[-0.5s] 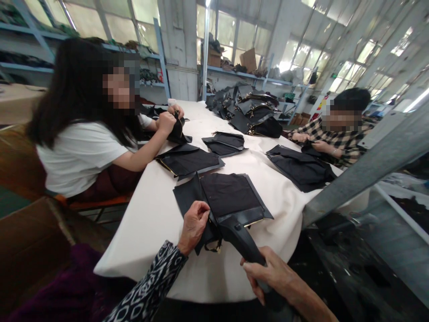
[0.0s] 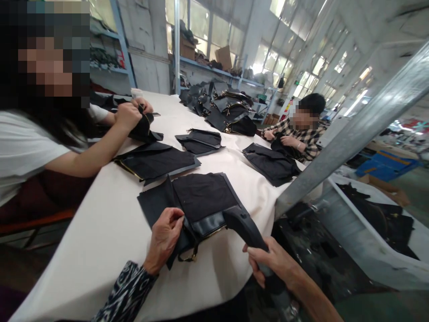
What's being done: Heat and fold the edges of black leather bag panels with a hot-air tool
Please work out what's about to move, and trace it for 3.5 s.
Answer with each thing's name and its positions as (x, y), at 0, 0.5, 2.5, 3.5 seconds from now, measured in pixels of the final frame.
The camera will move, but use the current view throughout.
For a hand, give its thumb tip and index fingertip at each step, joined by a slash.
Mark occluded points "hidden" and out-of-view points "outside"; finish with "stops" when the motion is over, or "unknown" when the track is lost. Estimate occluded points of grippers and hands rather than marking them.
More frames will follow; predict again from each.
black hot-air tool with hose: (251, 234) (255, 222) (277, 269) (240, 234)
black leather bag panel: (194, 207) (193, 207) (200, 233) (196, 243)
left hand: (183, 217)/(183, 216) (183, 217)/(183, 216) (202, 214)/(206, 210) (193, 217)/(198, 204)
right hand: (246, 247)/(251, 263) (250, 222)/(249, 230) (284, 313)/(268, 293) (233, 255)/(237, 268)

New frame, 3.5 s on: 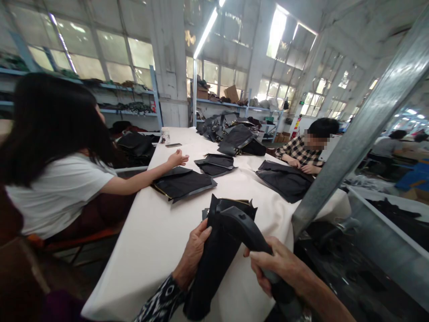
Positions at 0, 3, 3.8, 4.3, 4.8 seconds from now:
black hot-air tool with hose: (253, 237) (263, 253) (234, 230) (243, 216) (263, 236)
black leather bag panel: (218, 250) (225, 237) (224, 245) (232, 234) hidden
left hand: (215, 227)/(218, 216) (203, 190)/(197, 195) (197, 197)/(191, 200) (200, 195)/(199, 194) unknown
right hand: (249, 253)/(254, 267) (268, 286)/(260, 280) (227, 241)/(232, 251) (238, 227)/(239, 237) (267, 261)/(261, 263)

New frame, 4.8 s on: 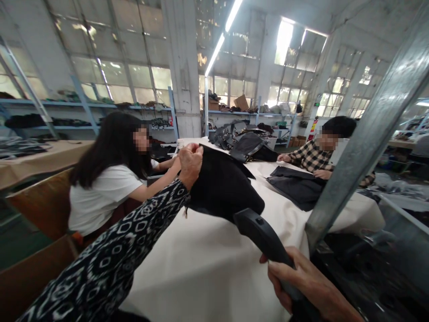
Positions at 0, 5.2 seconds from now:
black hot-air tool with hose: (265, 240) (266, 254)
right hand: (268, 262)/(265, 266) (267, 280)/(268, 283)

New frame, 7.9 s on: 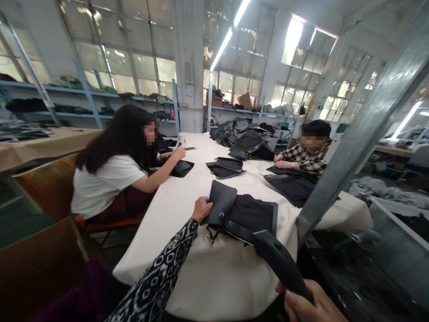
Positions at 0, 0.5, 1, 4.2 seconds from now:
black hot-air tool with hose: hidden hidden (234, 245) (283, 253)
black leather bag panel: (241, 215) (211, 176) (211, 207) (183, 183)
left hand: (211, 202)/(209, 205) (208, 191)/(212, 193) (186, 219)/(191, 212) (226, 240)/(228, 231)

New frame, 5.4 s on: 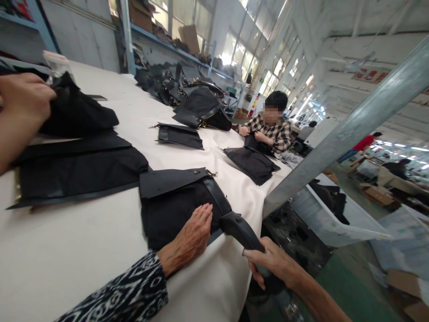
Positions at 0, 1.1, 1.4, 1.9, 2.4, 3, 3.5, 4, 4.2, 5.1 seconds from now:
black hot-air tool with hose: (247, 235) (245, 232) (273, 237) (263, 227) (263, 231) (268, 237) (270, 240) (265, 267) (277, 263) (326, 276)
black leather bag panel: (182, 206) (181, 204) (182, 205) (182, 206) (184, 208) (192, 209) (194, 247) (204, 319) (205, 321) (144, 225)
left hand: (206, 230)/(212, 213) (207, 229)/(213, 212) (207, 228)/(213, 213) (207, 227)/(213, 212) (207, 227)/(213, 213) (201, 180)/(200, 179) (201, 196)/(202, 200) (218, 255)/(220, 258) (210, 254)/(214, 246) (134, 109)/(167, 102)
right hand: (245, 252)/(253, 270) (244, 249)/(254, 267) (274, 253)/(274, 268) (260, 238)/(260, 247) (263, 244)/(266, 256) (271, 255)/(274, 270) (276, 275)/(267, 274) (268, 309)/(263, 312) (282, 310)/(275, 311) outside

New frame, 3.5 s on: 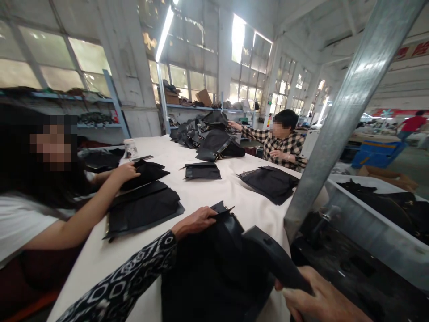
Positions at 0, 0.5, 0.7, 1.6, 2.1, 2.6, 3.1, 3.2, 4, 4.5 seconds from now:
black hot-air tool with hose: (275, 257) (260, 277) (271, 273) (314, 283) (313, 292) (284, 294) (260, 257) (262, 245) (255, 254) (290, 258)
black leather bag panel: (213, 268) outside outside (167, 236) (205, 261) (204, 262) (205, 259) (204, 259) (203, 260) (211, 263)
left hand: (214, 220)/(217, 224) (223, 267)/(227, 272) (216, 266)/(222, 261) (159, 174)/(174, 166) (237, 297)/(250, 279) (213, 247)/(212, 249) (211, 245)/(211, 249) (210, 245)/(211, 249) (211, 244)/(211, 248) (230, 293)/(243, 287)
right hand: (280, 291)/(278, 295) (261, 314)/outside (272, 314)/outside outside outside outside (257, 271)/(268, 293) (259, 255)/(266, 274) (250, 266)/(263, 288) (292, 281)/(299, 301)

